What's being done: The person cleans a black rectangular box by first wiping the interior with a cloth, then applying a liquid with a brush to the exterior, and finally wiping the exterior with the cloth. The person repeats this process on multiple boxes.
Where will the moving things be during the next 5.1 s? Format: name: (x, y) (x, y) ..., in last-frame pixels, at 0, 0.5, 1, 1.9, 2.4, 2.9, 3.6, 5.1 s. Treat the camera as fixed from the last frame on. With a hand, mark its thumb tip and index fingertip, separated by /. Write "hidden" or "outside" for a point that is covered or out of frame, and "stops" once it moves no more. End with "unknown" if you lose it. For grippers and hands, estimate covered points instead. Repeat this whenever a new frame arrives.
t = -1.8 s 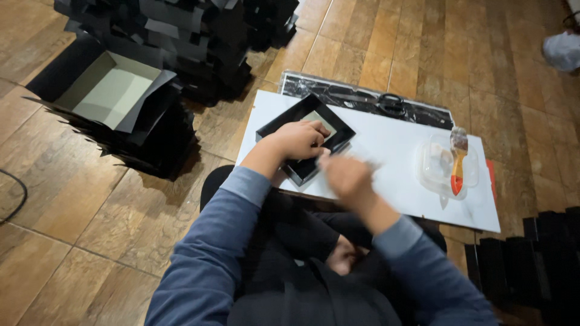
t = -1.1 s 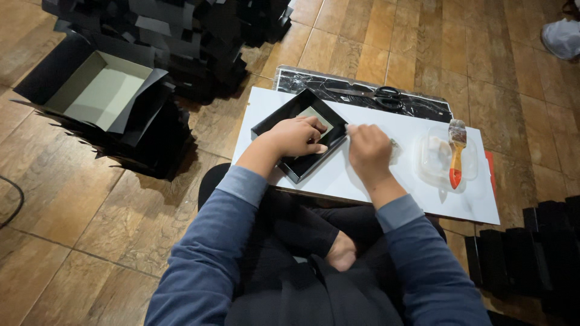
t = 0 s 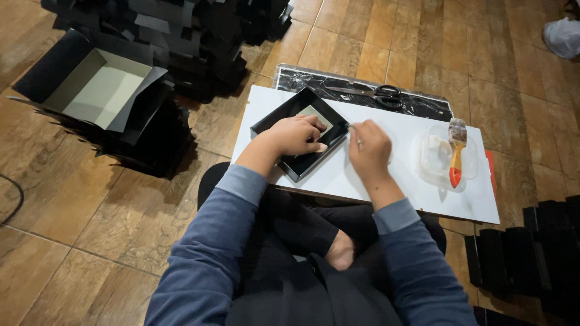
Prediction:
black rectangular box: (301, 133) (302, 133) (300, 137) (300, 137) (300, 139) (305, 139) (316, 132) (317, 134)
crumpled patterned cloth: (403, 161) (403, 161) (395, 177) (326, 176) (321, 179) (326, 183) (338, 182) (333, 184)
small gray triangular scraper: (349, 128) (363, 140) stops
left hand: (324, 155)/(313, 150) (323, 155)/(311, 151) (319, 163)/(308, 156) (317, 163)/(309, 157) (318, 159)/(309, 157) (308, 114)/(305, 118) (276, 128)/(308, 131) (286, 139)/(304, 133)
right hand: (353, 133)/(351, 137) (366, 146)/(369, 147) (389, 159)/(404, 157) (304, 183)/(319, 163) (322, 166)/(312, 170) (322, 168)/(315, 174) (291, 184)/(295, 163) (276, 192)/(279, 182)

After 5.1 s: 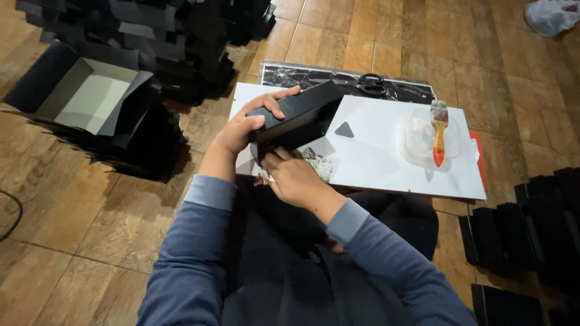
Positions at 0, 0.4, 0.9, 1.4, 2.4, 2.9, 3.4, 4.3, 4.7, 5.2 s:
black rectangular box: (295, 122) (294, 121) (293, 120) (295, 119) (298, 117) (298, 116) (298, 117) (310, 122) stops
crumpled patterned cloth: (308, 165) (320, 164) (336, 166) (345, 162) (330, 163) (329, 157) (375, 120) (387, 129) stops
left hand: (266, 128)/(284, 123) (266, 128)/(284, 123) (267, 128)/(286, 120) (269, 128)/(287, 121) (272, 127)/(289, 120) (274, 125)/(291, 120) (274, 127)/(291, 122) (298, 167)/(302, 136) stops
right hand: (264, 183)/(267, 174) (284, 172)/(288, 159) (296, 160)/(297, 144) (308, 155)/(314, 144) (287, 168)/(299, 167) (295, 166)/(301, 168) (359, 133)/(369, 121) (287, 168)/(297, 174) (315, 150)/(314, 153) (309, 154)/(313, 155)

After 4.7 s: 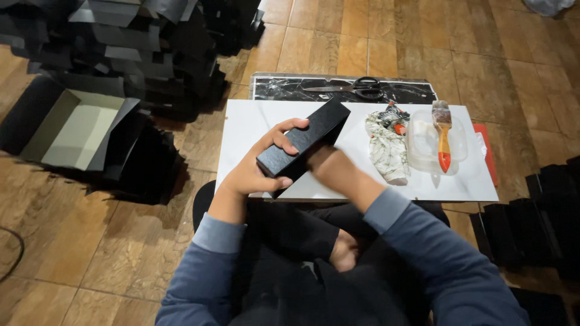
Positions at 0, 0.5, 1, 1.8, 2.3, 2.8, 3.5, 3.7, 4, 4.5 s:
black rectangular box: (303, 144) (302, 145) (301, 145) (302, 144) (302, 143) (302, 144) (302, 142) (303, 141) (303, 145) (292, 139)
left hand: (294, 192)/(295, 160) (293, 193)/(294, 160) (294, 189)/(293, 160) (294, 191)/(295, 160) (296, 187)/(297, 157) (296, 190)/(296, 158) (297, 188)/(295, 158) (289, 196)/(295, 157) (291, 189)/(293, 156) (272, 164)/(271, 136)
right hand: (313, 164)/(312, 168) (307, 168)/(311, 169) (334, 162)/(333, 160) (309, 164)/(312, 169) (325, 159)/(326, 156) (333, 161)/(334, 159) (280, 198)/(287, 203) (283, 187)/(293, 199) (310, 161)/(311, 164) (288, 175)/(286, 179)

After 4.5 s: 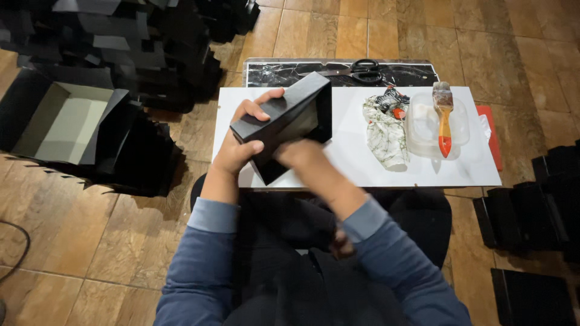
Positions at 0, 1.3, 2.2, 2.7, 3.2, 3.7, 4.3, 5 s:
black rectangular box: (285, 127) (296, 131) (296, 131) (286, 130) (292, 132) (282, 128) (297, 130) (296, 130)
left hand: (264, 154)/(263, 125) (284, 180)/(286, 148) (287, 178)/(288, 147) (275, 165)/(273, 134) (280, 171)/(279, 138) (269, 157)/(267, 128) (294, 175)/(292, 144) (295, 175)/(292, 144)
right hand: (285, 163)/(283, 168) (283, 168)/(288, 164) (272, 167)/(285, 184) (303, 158)/(300, 154) (314, 145)/(314, 148) (288, 169)/(289, 168) (343, 147)/(343, 150) (292, 192)/(294, 193)

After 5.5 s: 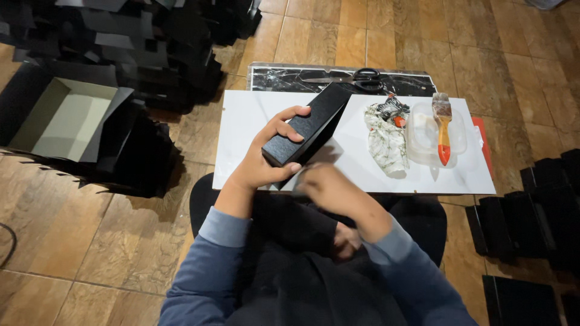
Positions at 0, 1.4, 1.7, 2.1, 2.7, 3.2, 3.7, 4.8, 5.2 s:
black rectangular box: (306, 131) (264, 144) (269, 147) (266, 155) (286, 172) (288, 176) (279, 174) (302, 133) (301, 131)
crumpled patterned cloth: (387, 135) (282, 185) (286, 193) (367, 151) (325, 170) (323, 174) (377, 137) (375, 127) (375, 127)
left hand: (303, 175)/(300, 144) (248, 200)/(234, 179) (247, 198)/(237, 176) (232, 187)/(227, 168) (283, 205)/(272, 182) (294, 212)/(279, 186) (241, 187)/(243, 167) (313, 218)/(291, 143) (301, 162)/(296, 146)
right hand: (298, 191)/(303, 194) (275, 215)/(278, 205) (281, 217)/(283, 215) (386, 156)/(388, 148) (330, 167)/(337, 151) (332, 168)/(332, 150) (395, 153)/(393, 132) (279, 185)/(289, 185) (297, 195)/(302, 172)

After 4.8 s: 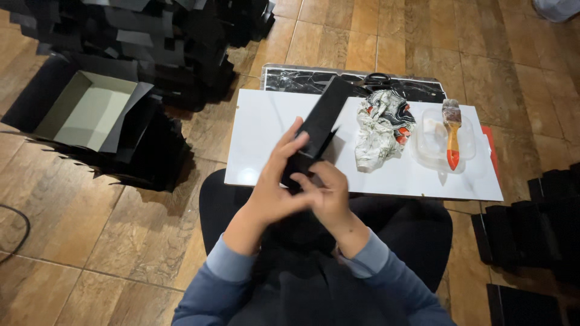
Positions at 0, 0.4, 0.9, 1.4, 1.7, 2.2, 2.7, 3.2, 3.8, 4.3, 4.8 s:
orange-handled paintbrush: (452, 134) (452, 134) (473, 125) (527, 120) (490, 120) (487, 120) (492, 123) (458, 137) (365, 139) (338, 143) (318, 165)
left hand: (326, 212)/(307, 138) (314, 158)/(311, 142) (317, 166)/(301, 135) (311, 164)/(295, 134) (309, 166)/(293, 137) (308, 165)/(292, 137) (308, 165)/(293, 138) (313, 166)/(295, 136) (308, 177)/(299, 146) (304, 187)/(302, 148) (297, 187)/(305, 148)
right hand: (291, 181)/(302, 181) (307, 192)/(314, 170) (470, 140)/(453, 132) (490, 123)/(495, 126) (460, 126)/(463, 132) (462, 127)/(465, 133) (475, 128)/(473, 141) (448, 139)/(451, 146) (351, 140)/(353, 149) (329, 156)/(332, 164) (324, 174)/(320, 178)

